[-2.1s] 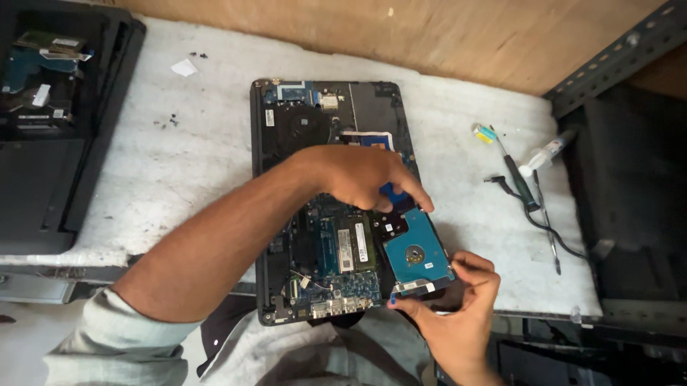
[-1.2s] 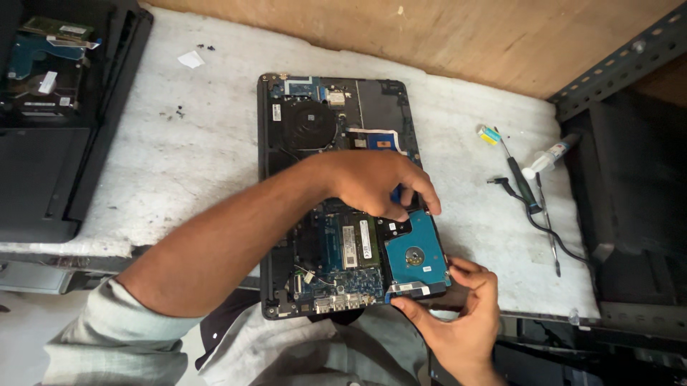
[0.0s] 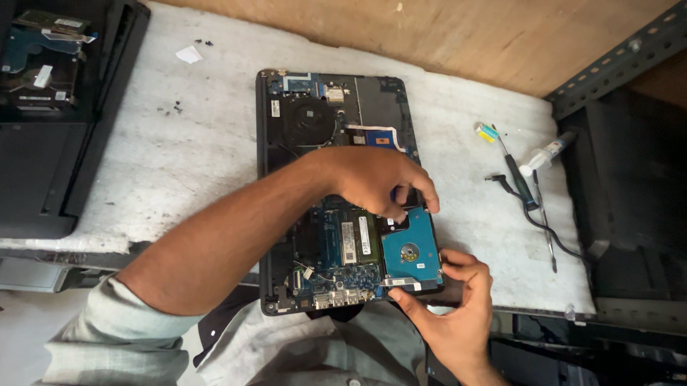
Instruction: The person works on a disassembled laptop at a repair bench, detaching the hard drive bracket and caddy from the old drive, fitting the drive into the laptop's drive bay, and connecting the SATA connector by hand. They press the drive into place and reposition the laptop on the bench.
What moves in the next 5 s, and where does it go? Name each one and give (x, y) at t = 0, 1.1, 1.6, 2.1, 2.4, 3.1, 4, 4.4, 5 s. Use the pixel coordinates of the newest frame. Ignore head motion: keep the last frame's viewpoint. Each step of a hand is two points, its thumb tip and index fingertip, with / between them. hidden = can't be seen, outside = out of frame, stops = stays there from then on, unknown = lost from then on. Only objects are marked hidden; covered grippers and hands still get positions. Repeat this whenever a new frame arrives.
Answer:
teal 2.5-inch hard drive with bracket: (408, 248) (408, 249) (409, 251) (413, 252) (414, 256) (424, 261) (440, 279) (433, 259) (435, 263)
left hand: (396, 225)/(433, 211) (368, 266)/(433, 217) (373, 281)/(431, 223) (378, 282)/(434, 228) (380, 284)/(438, 230) (394, 297)/(458, 249) (440, 301)/(455, 284) (434, 229)/(463, 217) (449, 235)/(456, 228)
right hand: (397, 292)/(446, 269) (392, 291)/(443, 269) (402, 299)/(443, 276) (432, 302)/(443, 278) (434, 304)/(446, 287) (442, 309)/(466, 301) (446, 314)/(465, 300) (452, 308)/(473, 301) (456, 316)/(475, 308)

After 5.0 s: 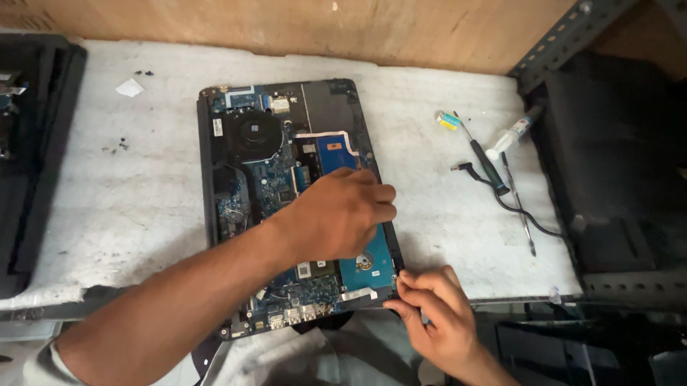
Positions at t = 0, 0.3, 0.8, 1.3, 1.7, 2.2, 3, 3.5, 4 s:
teal 2.5-inch hard drive with bracket: (363, 257) (373, 275) (385, 289) (388, 297) (391, 304) (371, 291) (359, 272) (360, 275) (376, 305)
left hand: (368, 232)/(373, 225) (372, 273)/(384, 258) (377, 313)/(396, 291) (381, 315)/(388, 299) (378, 321)/(389, 300) (374, 319)/(394, 296) (351, 248)/(362, 236) (357, 247)/(364, 236) (373, 306)/(388, 299)
right hand: (390, 301)/(403, 292) (390, 299)/(409, 288) (393, 309)/(411, 296) (396, 303)/(412, 294) (388, 311)/(405, 299) (389, 315)/(403, 299) (389, 322)/(401, 301) (403, 322)/(399, 296) (405, 315)/(410, 302)

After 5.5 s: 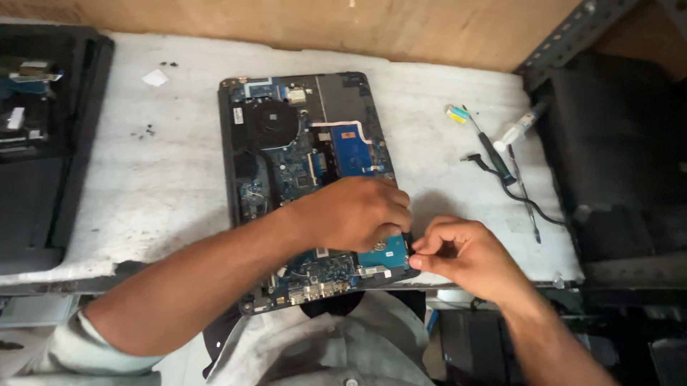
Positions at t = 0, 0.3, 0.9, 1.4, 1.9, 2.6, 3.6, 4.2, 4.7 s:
teal 2.5-inch hard drive with bracket: (381, 247) (377, 237) (372, 238) (371, 232) (368, 236) (372, 233) (375, 225) (418, 175) (414, 171)
left hand: (391, 236)/(389, 231) (381, 215)/(393, 202) (339, 247)/(367, 203) (343, 264)/(365, 201) (340, 267)/(365, 201) (345, 265)/(366, 199) (347, 252)/(385, 214) (384, 185)/(395, 154) (384, 172)/(398, 123)
right hand: (417, 263)/(429, 261) (416, 270)/(413, 247) (386, 284)/(394, 233) (370, 296)/(362, 265) (368, 294)/(354, 286) (367, 300)/(357, 276) (401, 256)/(411, 231) (456, 182)/(481, 166) (448, 177)/(474, 158)

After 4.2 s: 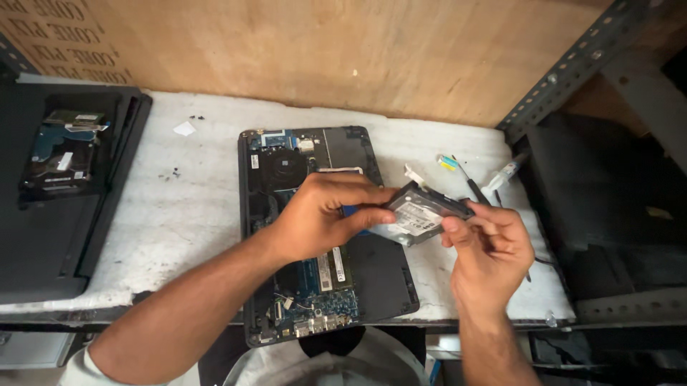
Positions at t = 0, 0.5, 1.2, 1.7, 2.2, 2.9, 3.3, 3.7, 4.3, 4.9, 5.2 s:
teal 2.5-inch hard drive with bracket: (416, 213) (413, 210) (408, 210) (413, 214) (418, 220) (449, 252) (445, 248) (442, 248) (438, 248) stops
opened laptop with exposed motherboard: (317, 231) (317, 231) (317, 231) (317, 231) (317, 231) (323, 200) (320, 198) (318, 197) stops
left hand: (387, 222)/(397, 195) (388, 210)/(399, 170) (385, 217)/(409, 176) (385, 239)/(427, 232) (375, 271)/(401, 201) (324, 307)/(334, 262) (324, 297)/(347, 272) (331, 296)/(345, 259) (330, 296)/(339, 257) (327, 301)/(338, 280) (324, 274)/(337, 238)
right hand: (450, 221)/(471, 207) (443, 217)/(465, 200) (450, 222)/(466, 212) (431, 248)/(456, 196) (439, 251)/(460, 205) (469, 283)/(491, 244) (465, 277)/(487, 240) (459, 275)/(483, 238) (455, 277)/(478, 240) stops

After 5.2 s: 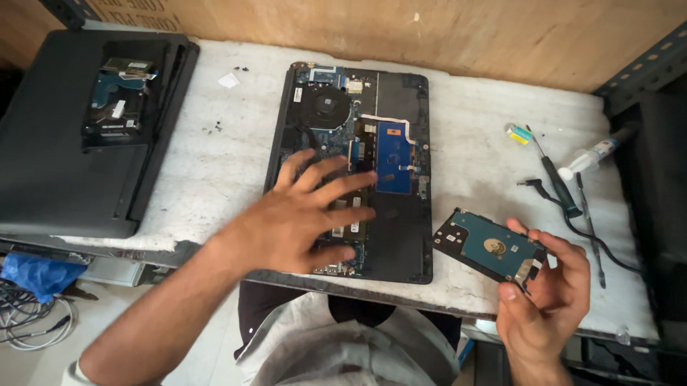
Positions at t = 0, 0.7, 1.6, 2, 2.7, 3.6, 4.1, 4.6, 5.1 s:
teal 2.5-inch hard drive with bracket: (488, 247) (480, 252) (381, 226) (384, 224) (384, 213) (384, 224) (385, 222) (386, 221) (385, 227)
left hand: (350, 259)/(368, 220) (355, 237)/(365, 222) (358, 287)/(346, 247) (361, 272)/(347, 242) (360, 251)/(348, 224) (356, 259)/(348, 235) stops
right hand: (506, 285)/(544, 243) (482, 290)/(532, 251) (373, 269)/(402, 243) (414, 267)/(422, 248) (406, 257)/(411, 250) (401, 271)/(399, 271) (403, 267)/(400, 266) (408, 269)/(406, 266) (400, 276)/(400, 278)

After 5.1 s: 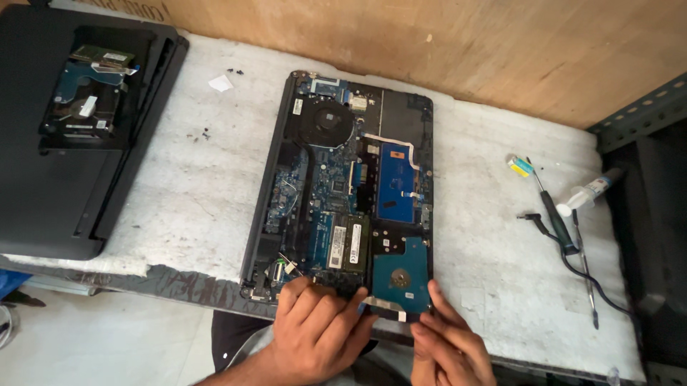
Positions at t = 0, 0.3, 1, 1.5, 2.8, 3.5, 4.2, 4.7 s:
teal 2.5-inch hard drive with bracket: (400, 272) (399, 272) (401, 268) (403, 269) (418, 271) (400, 332) (410, 317) (411, 316)
left hand: (369, 313)/(362, 291) (371, 313)/(364, 293) (371, 309)/(366, 288) (361, 310)/(370, 286) (364, 298)/(350, 259) (368, 352)/(380, 270) (383, 337)/(386, 265) (384, 335)/(393, 272)
right hand: (412, 326)/(413, 329) (416, 323)/(417, 325) (416, 317)/(424, 300) (425, 316)/(442, 254) (466, 297)/(471, 280) (450, 335)/(458, 291) (450, 324)/(452, 288) (447, 318)/(459, 285)

